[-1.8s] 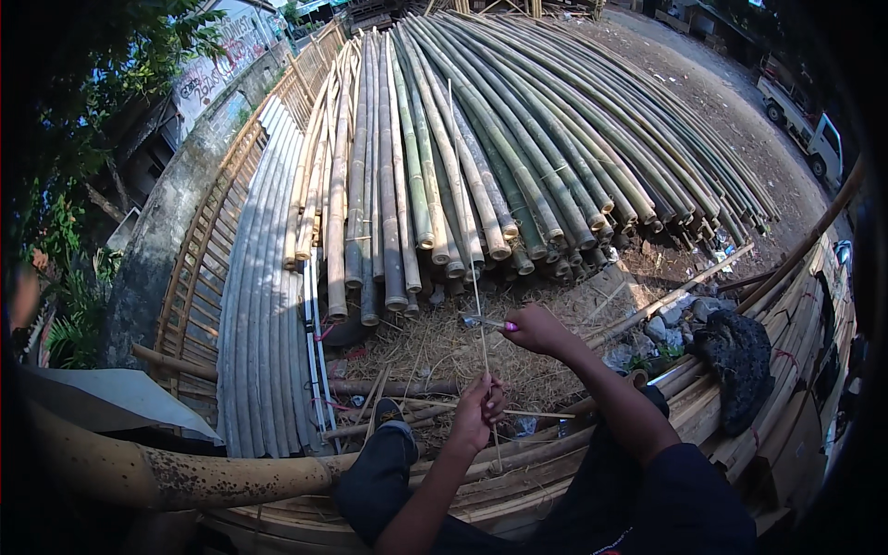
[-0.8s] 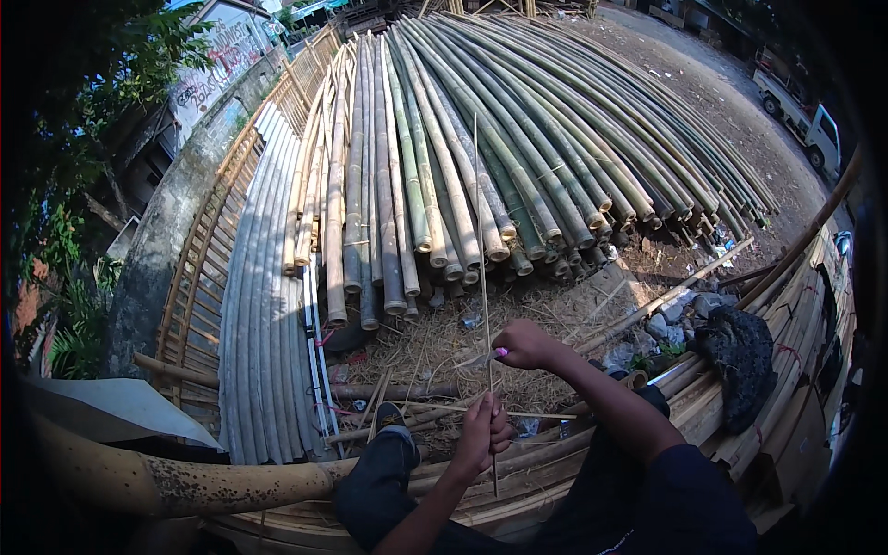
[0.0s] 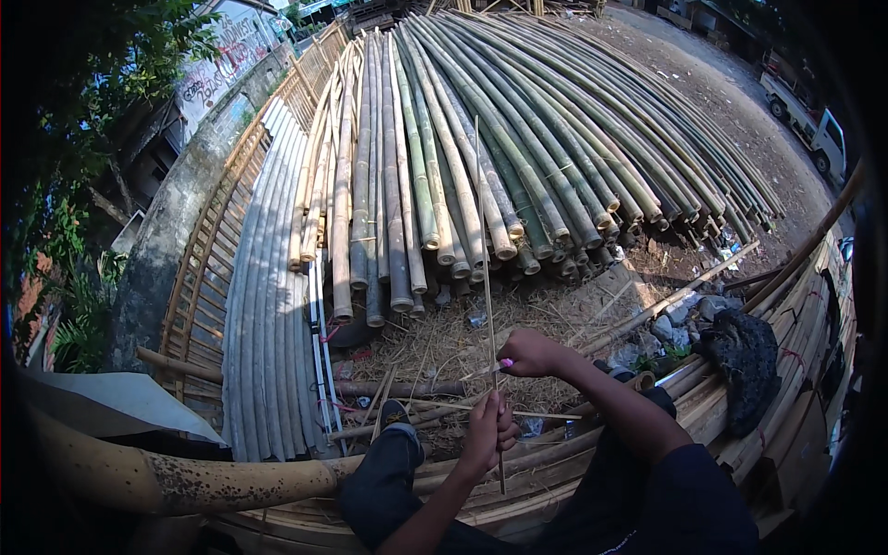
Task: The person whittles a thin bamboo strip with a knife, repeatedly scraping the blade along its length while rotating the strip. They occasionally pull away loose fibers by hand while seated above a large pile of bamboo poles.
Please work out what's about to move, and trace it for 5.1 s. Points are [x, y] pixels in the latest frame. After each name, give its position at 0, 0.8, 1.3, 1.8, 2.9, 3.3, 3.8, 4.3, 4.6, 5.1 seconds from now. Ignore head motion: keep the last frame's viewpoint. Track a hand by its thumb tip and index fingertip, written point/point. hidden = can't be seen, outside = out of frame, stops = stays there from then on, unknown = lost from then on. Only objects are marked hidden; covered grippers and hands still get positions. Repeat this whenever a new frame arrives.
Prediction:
thin bamboo strip: [490, 316] [512, 337] [544, 307] [484, 380] [516, 335] [516, 329] [490, 330] [520, 338] [503, 333] [508, 331]
knife with pink handle: [497, 366] [517, 317] [558, 273] [511, 318] [558, 261] [528, 287] [498, 347] [524, 299] [508, 338] [524, 309]
left hand: [491, 388]/[499, 406] [509, 404]/[513, 422] [517, 391]/[520, 409] [485, 371]/[486, 357] [512, 392]/[512, 378] [509, 385]/[514, 379] [486, 374]/[496, 387] [516, 392]/[514, 370] [500, 390]/[499, 366] [506, 390]/[504, 366]
right hand: [503, 364]/[513, 360] [517, 324]/[529, 323] [545, 262]/[537, 279] [495, 319]/[505, 331] [548, 260]/[543, 284] [509, 300]/[512, 307] [499, 343]/[513, 342] [528, 307]/[538, 310] [508, 339]/[519, 336] [528, 315]/[539, 314]

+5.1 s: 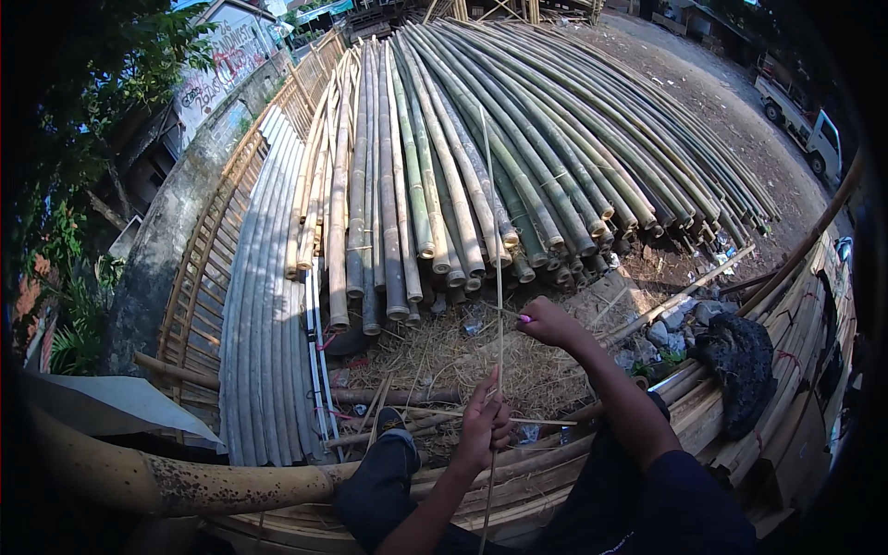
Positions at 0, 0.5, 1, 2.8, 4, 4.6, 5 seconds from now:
thin bamboo strip: [501, 337] [524, 357] [530, 350] [509, 473] [490, 428] [513, 407] [519, 374]
knife with pink handle: [518, 315] [531, 299] [542, 291] [523, 446] [486, 437] [540, 331] [551, 306]
left hand: [499, 394]/[497, 371] [517, 411]/[517, 388] [518, 412]/[519, 388] [486, 530]/[492, 503] [499, 533]/[494, 509] [503, 498]/[496, 471] [510, 447]/[502, 419]
right hand: [521, 321]/[532, 320] [527, 308]/[537, 310] [535, 297]/[544, 303] [519, 452]/[534, 444] [503, 431]/[512, 424] [525, 342]/[525, 349] [531, 319]/[534, 323]

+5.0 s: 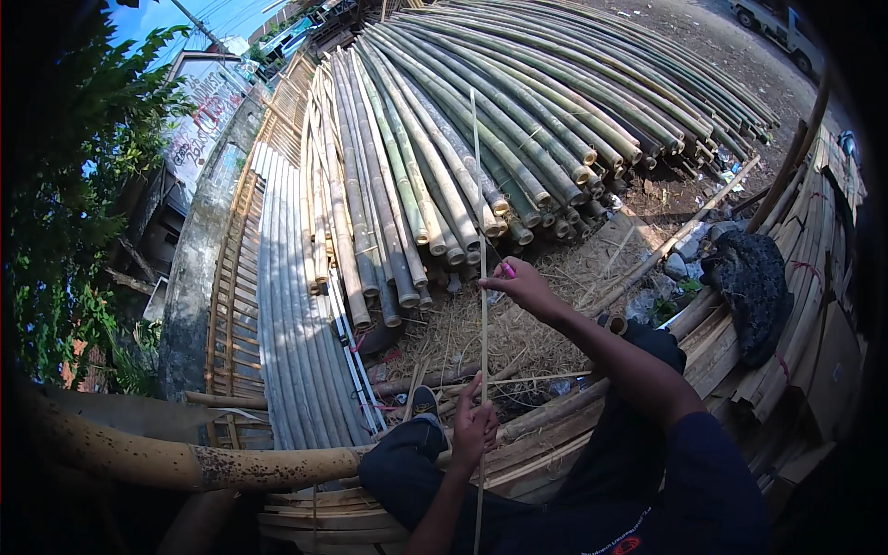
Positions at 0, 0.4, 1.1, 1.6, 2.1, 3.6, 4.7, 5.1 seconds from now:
thin bamboo strip: [484, 330] [469, 302] [490, 306] [509, 305] [496, 312] [476, 299] [515, 315] [534, 317]
knife with pink handle: [502, 262] [493, 259] [496, 277] [526, 238] [502, 261] [528, 236] [594, 182] [600, 169]
left hand: [489, 400]/[481, 375] [461, 324]/[470, 310] [486, 351]/[492, 341] [501, 360]/[507, 351] [498, 359]/[500, 349] [469, 334]/[476, 323] [495, 359]/[510, 350] [492, 401]/[505, 403]
right hand: [483, 278]/[491, 281] [479, 266]/[481, 279] [497, 283]/[510, 285] [518, 245]/[531, 253] [506, 265]/[518, 269] [513, 239]/[521, 254] [576, 180]/[569, 183] [580, 170]/[574, 182]

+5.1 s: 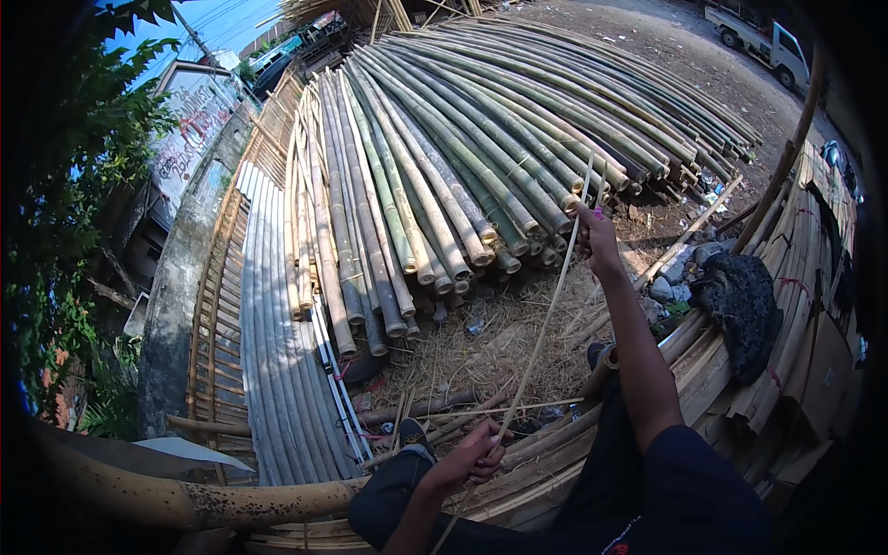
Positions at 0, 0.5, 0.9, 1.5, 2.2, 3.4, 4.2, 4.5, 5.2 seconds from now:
thin bamboo strip: [536, 350] [548, 375] [539, 374] [488, 390] [490, 354] [474, 350] [478, 368] [484, 364] [475, 374]
knife with pink handle: [599, 201] [617, 205] [572, 225] [583, 217] [497, 253] [483, 301] [478, 357] [488, 323] [473, 361]
left hand: [496, 434]/[508, 435] [481, 522]/[483, 526] [476, 519]/[477, 522] [468, 514]/[481, 512] [484, 414]/[503, 417] [466, 363]/[478, 374] [474, 382]/[487, 393] [479, 380]/[489, 394] [471, 376]/[479, 396]
right hand: [579, 202]/[573, 214] [612, 195]/[609, 188] [561, 224]/[559, 229] [571, 216]/[575, 218] [485, 277]/[485, 281] [480, 316]/[489, 317] [483, 357]/[494, 353] [488, 328]/[501, 328] [482, 355]/[492, 351]

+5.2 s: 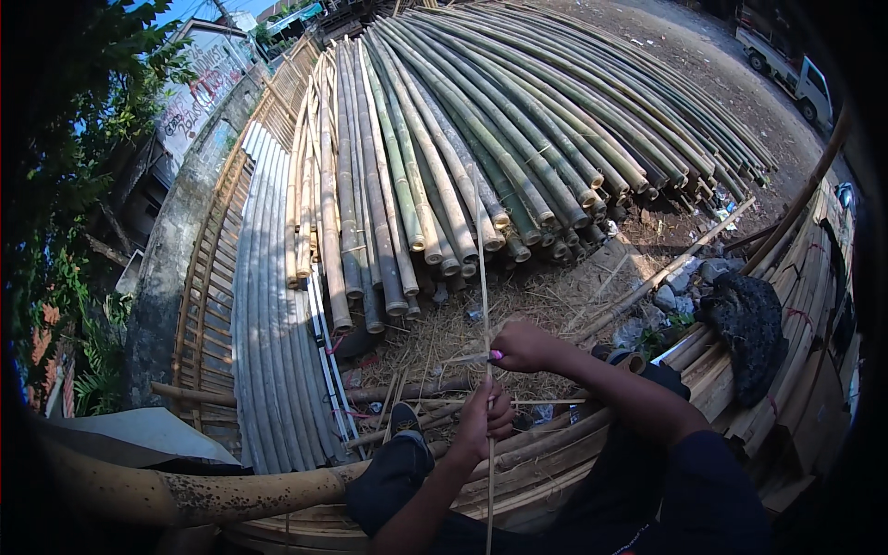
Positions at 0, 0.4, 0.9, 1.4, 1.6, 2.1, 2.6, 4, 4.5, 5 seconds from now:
thin bamboo strip: [490, 372] [492, 369] [508, 378] [519, 381] [526, 382] [518, 396] [530, 412] [470, 380] [488, 383] [507, 387]
knife with pink handle: [486, 355] [489, 346] [514, 305] [519, 299] [533, 281] [544, 222] [594, 236] [520, 265] [482, 339] [512, 270]
left hand: [485, 374]/[492, 396] [493, 375]/[495, 396] [505, 383]/[510, 404] [519, 393]/[521, 414] [526, 397]/[526, 418] [513, 444]/[513, 464] [508, 502]/[506, 521] [461, 352]/[470, 369] [480, 366]/[490, 383] [502, 372]/[510, 388]
right hand: [496, 351]/[506, 347] [498, 342]/[508, 340] [521, 304]/[530, 305] [535, 296]/[541, 296] [546, 280]/[550, 281] [555, 224]/[561, 225] [587, 233]/[587, 241] [501, 272]/[516, 289] [488, 336]/[495, 332] [524, 271]/[531, 273]

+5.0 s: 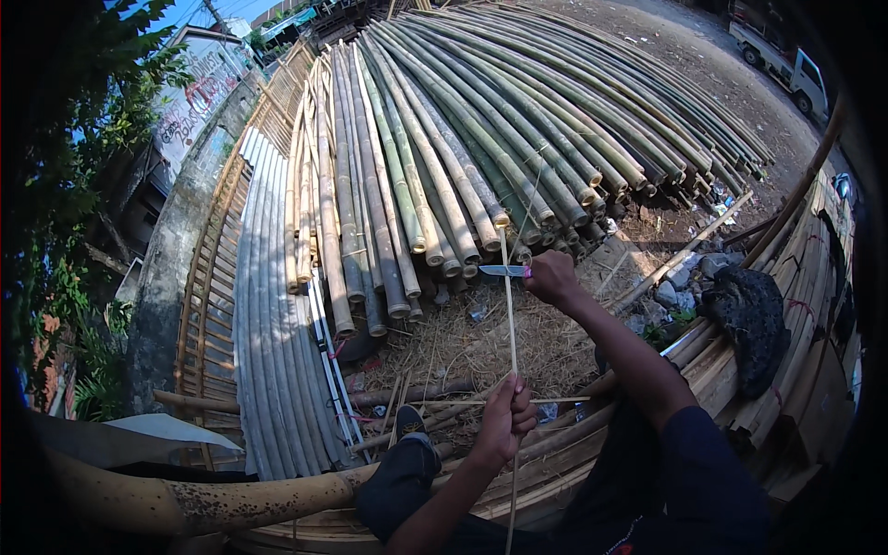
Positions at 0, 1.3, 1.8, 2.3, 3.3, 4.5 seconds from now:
knife with pink handle: [516, 271] [504, 314] [501, 312] [505, 310] [552, 246] [516, 315]
right hand: [528, 271]/[534, 272] [504, 321]/[518, 319] [503, 316]/[515, 316] [507, 312]/[519, 312] [539, 258]/[548, 268] [514, 312]/[526, 307]

